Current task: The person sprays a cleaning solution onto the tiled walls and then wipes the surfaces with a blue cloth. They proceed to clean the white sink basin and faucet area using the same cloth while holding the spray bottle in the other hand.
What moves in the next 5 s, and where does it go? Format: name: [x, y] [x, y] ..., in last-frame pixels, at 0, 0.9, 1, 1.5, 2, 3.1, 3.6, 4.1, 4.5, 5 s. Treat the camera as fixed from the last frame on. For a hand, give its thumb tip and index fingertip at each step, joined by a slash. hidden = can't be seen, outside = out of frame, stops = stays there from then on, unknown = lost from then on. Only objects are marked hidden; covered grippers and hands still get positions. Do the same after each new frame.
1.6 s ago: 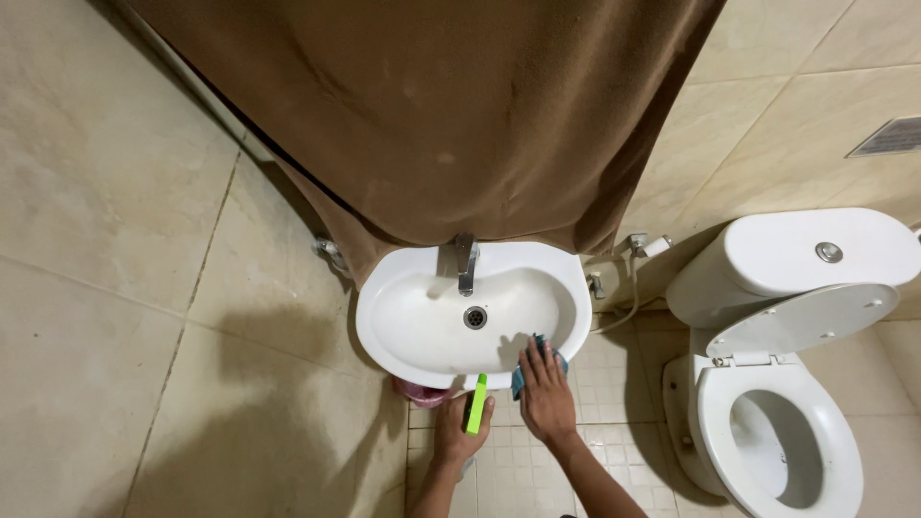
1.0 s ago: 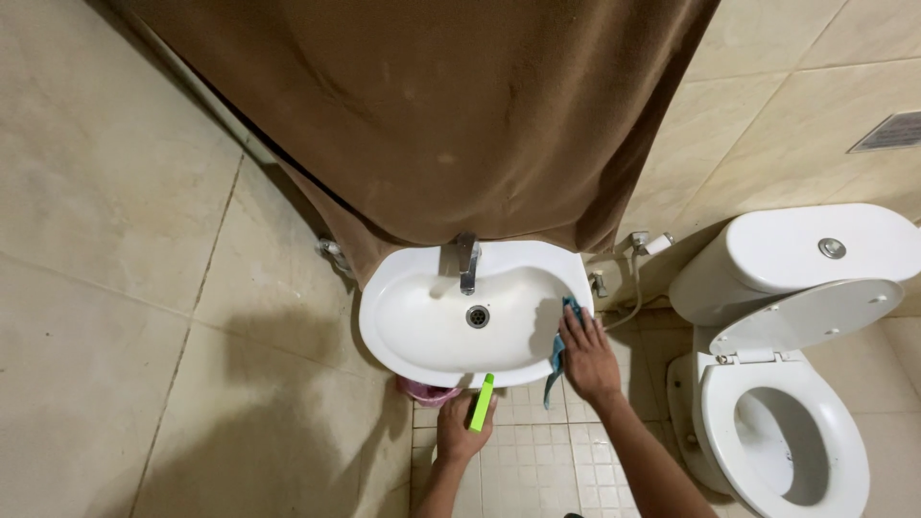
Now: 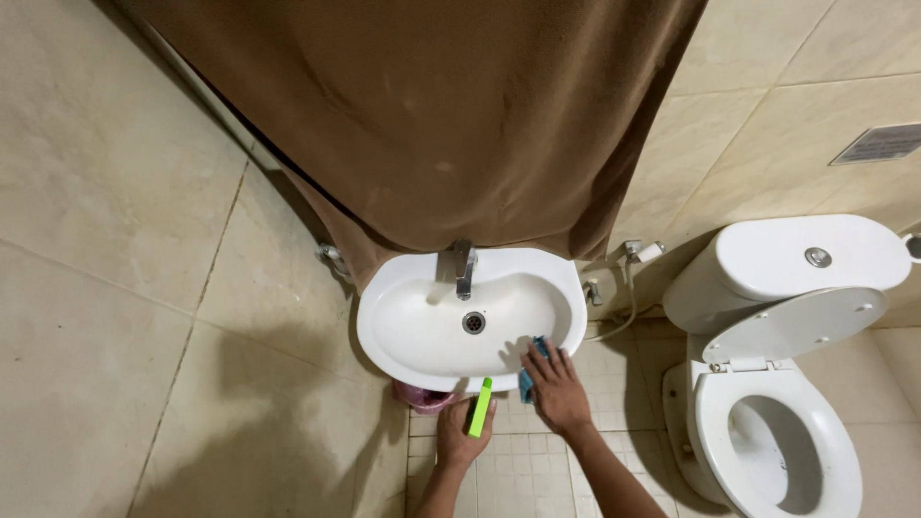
blue checked cloth: [532, 368] [529, 371] [526, 374] [555, 356] [535, 366] [532, 371] [550, 364] [526, 377] [544, 370] [540, 371]
right hand: [530, 382]/[526, 351] [523, 387]/[523, 351] [521, 391]/[518, 354] [557, 357]/[558, 324] [531, 380]/[531, 349] [532, 385]/[531, 351] [552, 365]/[551, 333] [527, 393]/[523, 358] [548, 373]/[543, 341] [541, 380]/[537, 344]

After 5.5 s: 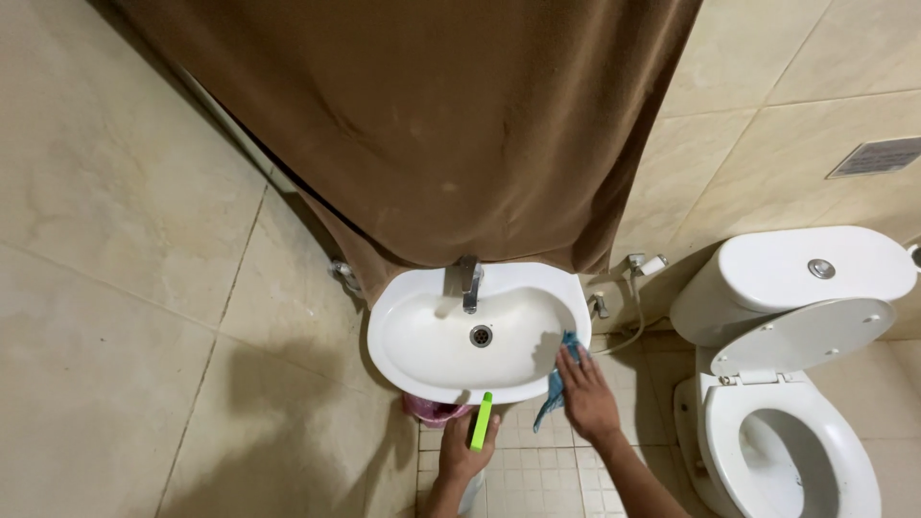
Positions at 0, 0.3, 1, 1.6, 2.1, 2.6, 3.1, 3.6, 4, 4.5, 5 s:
spray bottle with green trigger head: [481, 426] [477, 428] [475, 432] [480, 433] [485, 433] [484, 442] [479, 439] [473, 444] [476, 441] [470, 446] [467, 442]
blue checked cloth: [558, 378] [564, 373] [533, 394] [550, 374] [554, 391] [555, 374] [552, 398] [553, 377] [537, 414] [562, 370] [528, 407]
left hand: [496, 416]/[488, 414] [490, 419]/[482, 415] [486, 424]/[478, 417] [493, 424]/[484, 419] [494, 427]/[485, 416] [497, 436]/[485, 439] [489, 436]/[479, 424] [484, 437]/[474, 436] [486, 438]/[476, 437] [480, 440]/[472, 436] [479, 437]/[468, 415]
right hand: [564, 383]/[558, 350] [564, 384]/[562, 351] [542, 399]/[533, 366] [545, 397]/[542, 361] [558, 388]/[553, 352] [550, 395]/[547, 360] [563, 388]/[557, 355] [554, 399]/[547, 364] [549, 404]/[541, 369] [563, 389]/[555, 355] [536, 412]/[528, 376]

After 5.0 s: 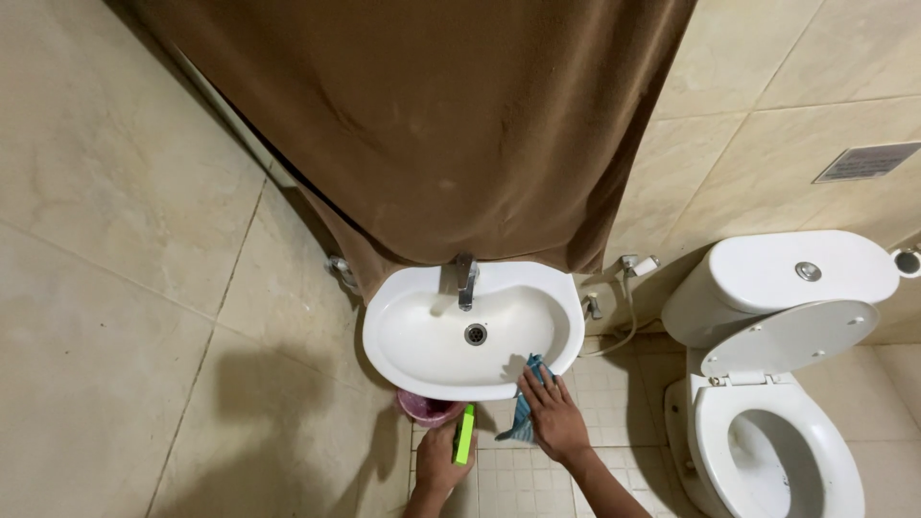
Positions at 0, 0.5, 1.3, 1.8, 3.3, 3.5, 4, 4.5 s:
blue checked cloth: [524, 404] [554, 375] [535, 399] [531, 385] [529, 415] [549, 395] [526, 392] [546, 401]
left hand: [475, 433]/[464, 412] [477, 434]/[468, 441] [474, 435]/[467, 433] [474, 429]/[463, 426] [476, 429]/[466, 426] [472, 429]/[463, 423] [480, 432]/[471, 423] [476, 426]/[461, 418]
right hand: [531, 410]/[524, 374] [552, 387]/[550, 352] [542, 398]/[540, 363] [527, 406]/[527, 371] [541, 402]/[539, 366] [555, 393]/[552, 357] [525, 415]/[522, 379] [553, 393]/[552, 356]

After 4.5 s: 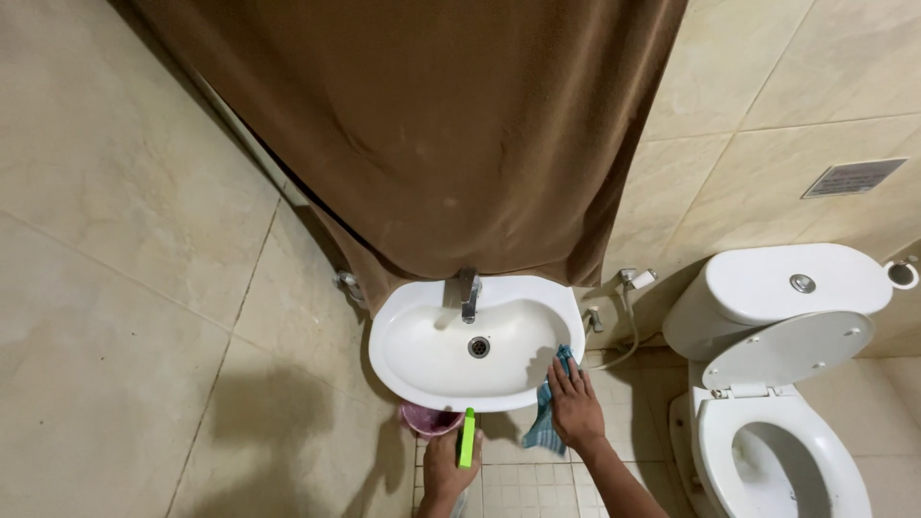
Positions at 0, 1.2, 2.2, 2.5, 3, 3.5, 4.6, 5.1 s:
spray bottle with green trigger head: [466, 442] [452, 448] [461, 450] stops
blue checked cloth: [547, 409] [531, 392] [533, 395] [523, 412] [551, 397] [524, 414] [532, 420] [531, 395]
right hand: [553, 400]/[551, 364] [532, 419]/[529, 382] [536, 417]/[531, 381] [529, 424]/[523, 387] [550, 405]/[552, 370] [528, 423]/[526, 386] [545, 412]/[540, 378] [531, 422]/[529, 383]

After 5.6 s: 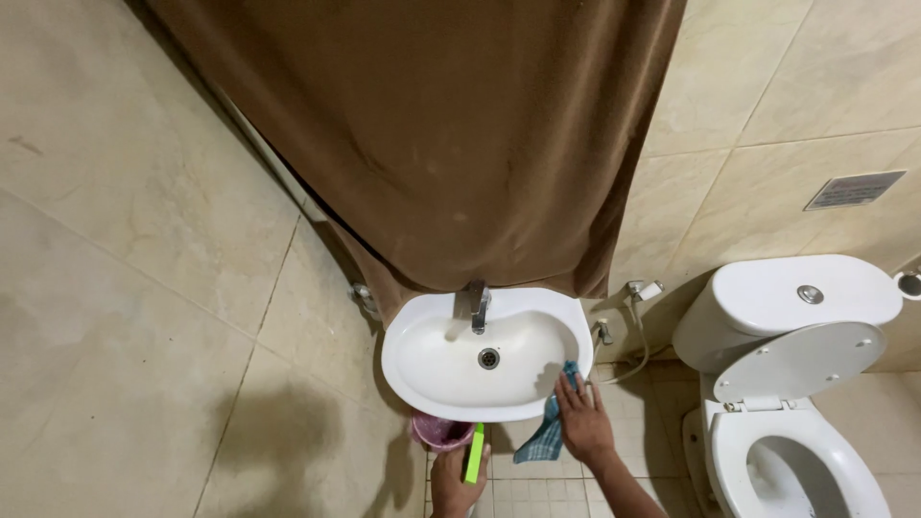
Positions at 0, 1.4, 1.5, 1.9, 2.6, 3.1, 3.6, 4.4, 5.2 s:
spray bottle with green trigger head: [473, 458] [462, 418] [464, 414] [462, 418] [463, 415] [453, 416] [464, 421] [463, 424] [474, 426]
blue checked cloth: [548, 422] [559, 392] [551, 398] [546, 420] [538, 408] [558, 405] [546, 419] stops
left hand: [486, 448]/[476, 438] [478, 406]/[474, 424] [478, 402]/[476, 424] [481, 404]/[478, 422] [481, 400]/[477, 418] [473, 403]/[467, 417] [481, 412]/[480, 425] stops
right hand: [563, 416]/[559, 379] [558, 412]/[556, 376] [549, 421]/[547, 384] [558, 416]/[552, 381] [537, 429]/[535, 392] [561, 410]/[560, 376] [555, 422]/[547, 386] [546, 424]/[540, 388] [552, 417]/[547, 382]

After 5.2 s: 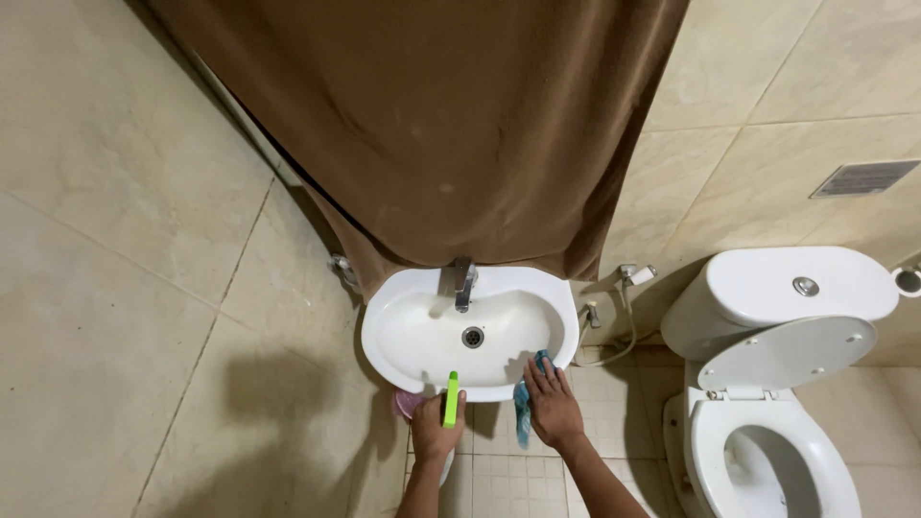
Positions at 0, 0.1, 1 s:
spray bottle with green trigger head: [450, 406] [445, 405] [436, 418]

